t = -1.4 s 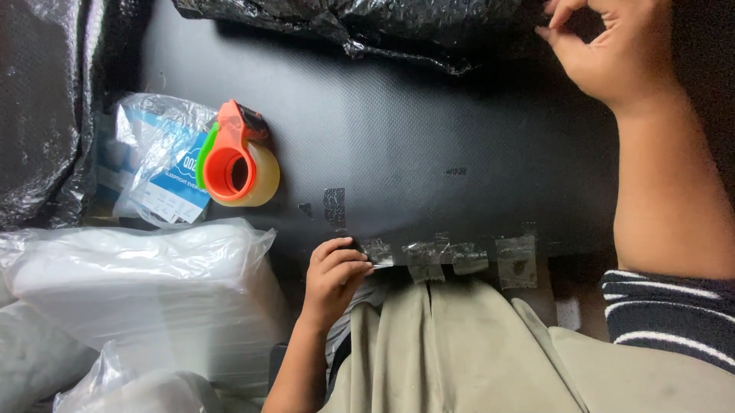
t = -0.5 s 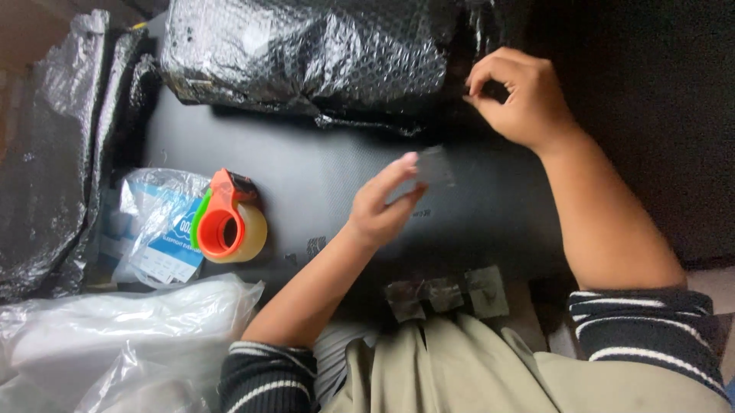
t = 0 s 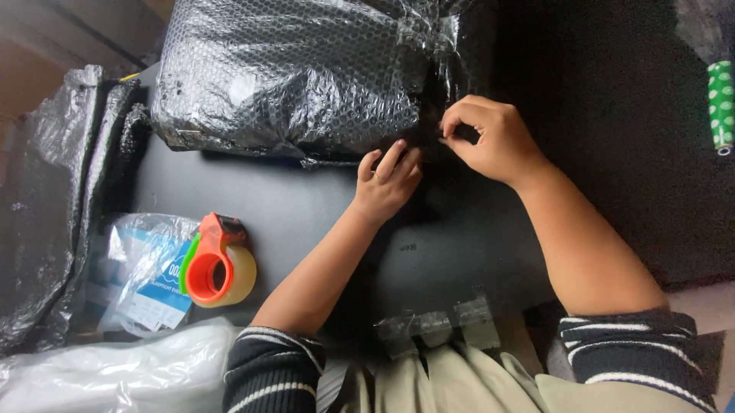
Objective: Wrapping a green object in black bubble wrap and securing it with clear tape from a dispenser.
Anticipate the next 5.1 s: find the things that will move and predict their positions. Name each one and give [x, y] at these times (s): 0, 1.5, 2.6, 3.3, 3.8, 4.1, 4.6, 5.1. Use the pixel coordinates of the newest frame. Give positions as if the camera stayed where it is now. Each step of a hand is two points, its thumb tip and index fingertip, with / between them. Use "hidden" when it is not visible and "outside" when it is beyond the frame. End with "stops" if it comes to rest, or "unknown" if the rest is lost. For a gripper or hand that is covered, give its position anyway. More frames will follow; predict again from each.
black bubble-wrapped package: [327, 75] [315, 74] [309, 75] [310, 82] [308, 82] [304, 80] [305, 64] [308, 65]
left hand: [415, 161]/[418, 163] [359, 150]/[354, 153] [423, 198]/[416, 163] [335, 171]/[320, 167] [317, 158]/[328, 184] [328, 165]/[329, 185] [324, 168]/[331, 177] [325, 178]/[338, 199]
right hand: [446, 130]/[446, 136] [470, 104]/[485, 108] [437, 138]/[440, 107] [468, 116]/[470, 104] [451, 115]/[467, 126] [432, 116]/[457, 66] [407, 73]/[426, 53] outside

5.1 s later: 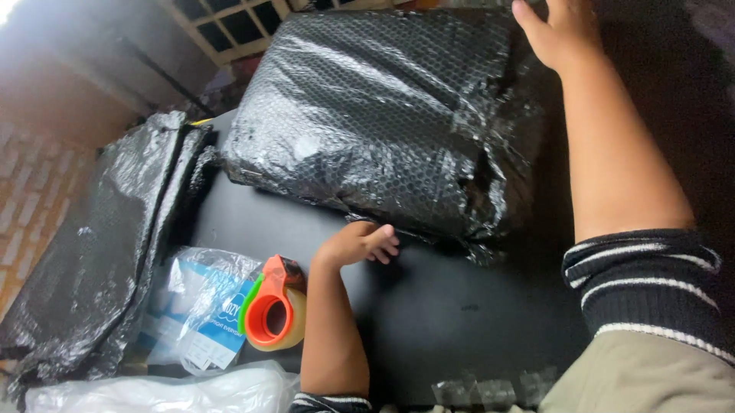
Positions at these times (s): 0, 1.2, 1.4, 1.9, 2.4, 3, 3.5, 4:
black bubble-wrapped package: [385, 124] [445, 152] [446, 142] [432, 151] [438, 163] [451, 133] [475, 157] [499, 204]
left hand: [391, 226]/[397, 247] [404, 217]/[376, 178] [453, 261]/[416, 184] [422, 253]/[401, 183] [376, 222]/[311, 168] [354, 256]/[289, 196] [337, 242]/[289, 191] [350, 305]/[320, 263]
right hand: [516, 5]/outside [584, 181]/[599, 157] [579, 163]/[587, 154] [558, 222]/[557, 214] [503, 262]/[510, 268] [652, 31]/[695, 18] [683, 129]/[675, 138] unknown

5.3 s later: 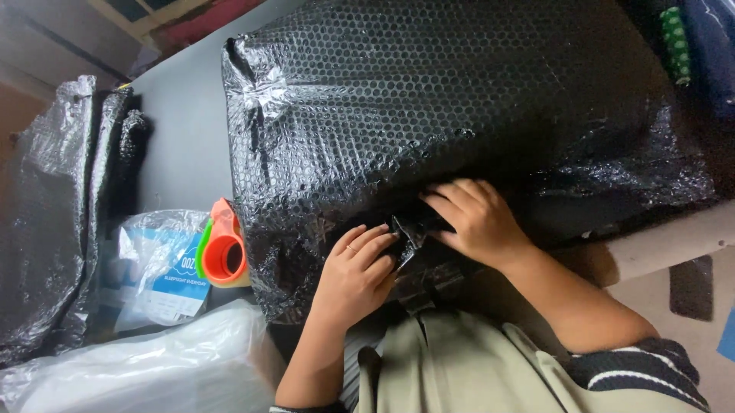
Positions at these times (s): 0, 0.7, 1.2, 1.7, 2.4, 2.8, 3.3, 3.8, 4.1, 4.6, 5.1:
black bubble-wrapped package: [442, 126] [440, 125] [445, 125] [444, 119] [447, 119] [428, 109] [434, 112] [430, 114] [426, 109] [428, 106] [411, 118]
left hand: [401, 265]/[391, 263] [381, 213]/[386, 210] [377, 221]/[379, 211] [367, 190]/[364, 191] [408, 176]/[421, 156] [376, 154]/[388, 135] [377, 172]/[372, 159] [385, 208]/[384, 209] [376, 163]/[370, 162] [375, 152]/[362, 141] [390, 273]/[381, 262]
right hand: [433, 225]/[426, 200] [420, 227]/[425, 198] [434, 212]/[433, 215] [434, 170]/[452, 164] [478, 200]/[482, 183] [454, 203]/[451, 172] [420, 197]/[417, 159] [405, 177]/[411, 186] [416, 177]/[414, 179] [385, 140]/[382, 132] [388, 139]/[386, 140]

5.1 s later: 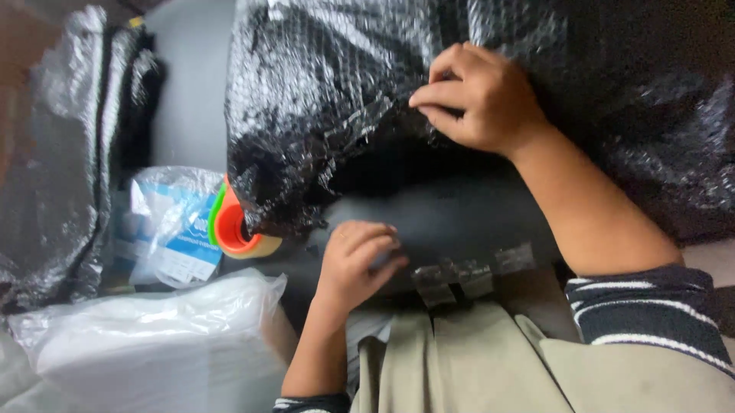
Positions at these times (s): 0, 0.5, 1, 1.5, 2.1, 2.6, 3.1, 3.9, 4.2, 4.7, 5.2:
black bubble-wrapped package: [448, 75] [442, 87] [463, 74] [468, 74] [483, 61] [474, 54] [471, 57] [473, 50] [471, 41] [484, 14] [462, 39]
piece of clear tape: [433, 286] [435, 282] [435, 273] [375, 216] [454, 148] [439, 131] [447, 115] hidden hidden hidden hidden
left hand: [403, 254]/[394, 241] [420, 288]/[423, 293] [418, 276]/[410, 278] [365, 227]/[364, 231] [445, 171]/[447, 168] [428, 154]/[438, 144] [420, 140]/[434, 135] [395, 127]/[397, 98] [327, 140]/[315, 114] [288, 154]/[279, 125] [326, 234]/[317, 229]
right hand: [416, 98]/[414, 101] [415, 101]/[414, 105] [417, 104]/[414, 104] [418, 107]/[415, 105] [422, 105]/[422, 104] [424, 104]/[420, 103] [462, 74]/[443, 79] [431, 111]/[430, 116] [431, 99]/[429, 107] [476, 76]/[493, 93] [386, 212]/[376, 181]

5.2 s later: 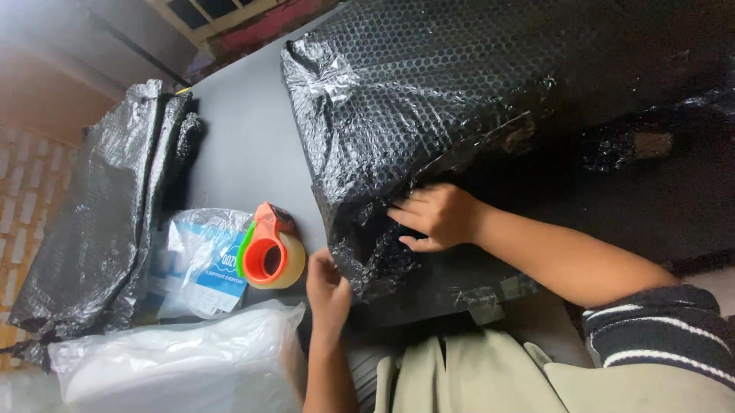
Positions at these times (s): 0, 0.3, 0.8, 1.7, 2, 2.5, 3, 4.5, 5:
black bubble-wrapped package: [459, 98] [452, 97] [449, 96] [451, 95] [449, 93] [443, 102] [436, 135] [428, 135] [418, 134]
piece of clear tape: [483, 305] [483, 305] [483, 305] [483, 305] [483, 305] [483, 305] [483, 305] [485, 307] [394, 288]
left hand: [344, 264]/[337, 258] [373, 251]/[370, 245] [376, 231]/[387, 207] [356, 218]/[351, 211] [336, 216]/[342, 207] [339, 208]/[337, 221] [337, 209]/[337, 204] stops
right hand: [401, 238]/[391, 212] [398, 224]/[381, 211] [394, 229]/[414, 236] [381, 224]/[370, 219] [388, 220]/[368, 216] [469, 167]/[448, 171] [492, 275]/[490, 265] [500, 310]/[499, 307] [407, 309]/[407, 310]

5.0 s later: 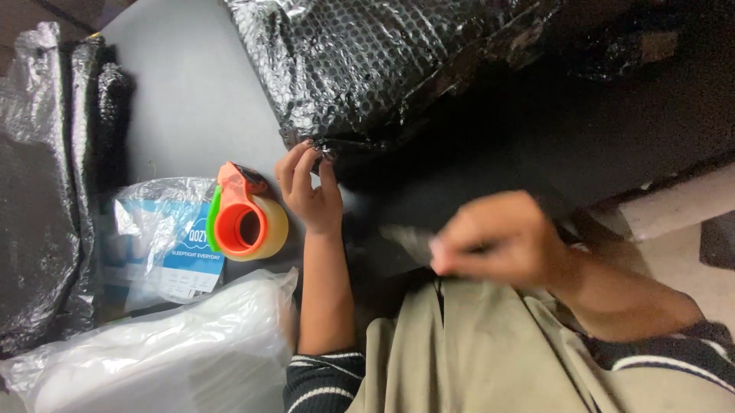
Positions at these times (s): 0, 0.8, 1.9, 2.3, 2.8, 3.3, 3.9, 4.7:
black bubble-wrapped package: [413, 52] [396, 49] [450, 23] [433, 24] [421, 37] [423, 28] [433, 23] [432, 24]
piece of clear tape: [408, 241] [336, 147] hidden hidden hidden hidden hidden hidden
left hand: [321, 156]/[317, 151] [322, 150]/[318, 147] [299, 149]/[279, 114] [299, 147]/[262, 124] [337, 157]/[328, 144] [531, 185]/[543, 130] [520, 170]/[532, 147] [558, 178]/[553, 165]
right hand: [431, 263]/[431, 264] [355, 153]/[368, 147] [470, 104]/[452, 65] outside [661, 94]/[659, 76] [595, 146]/[584, 134] [580, 152]/[563, 113] [555, 146]/[547, 122]

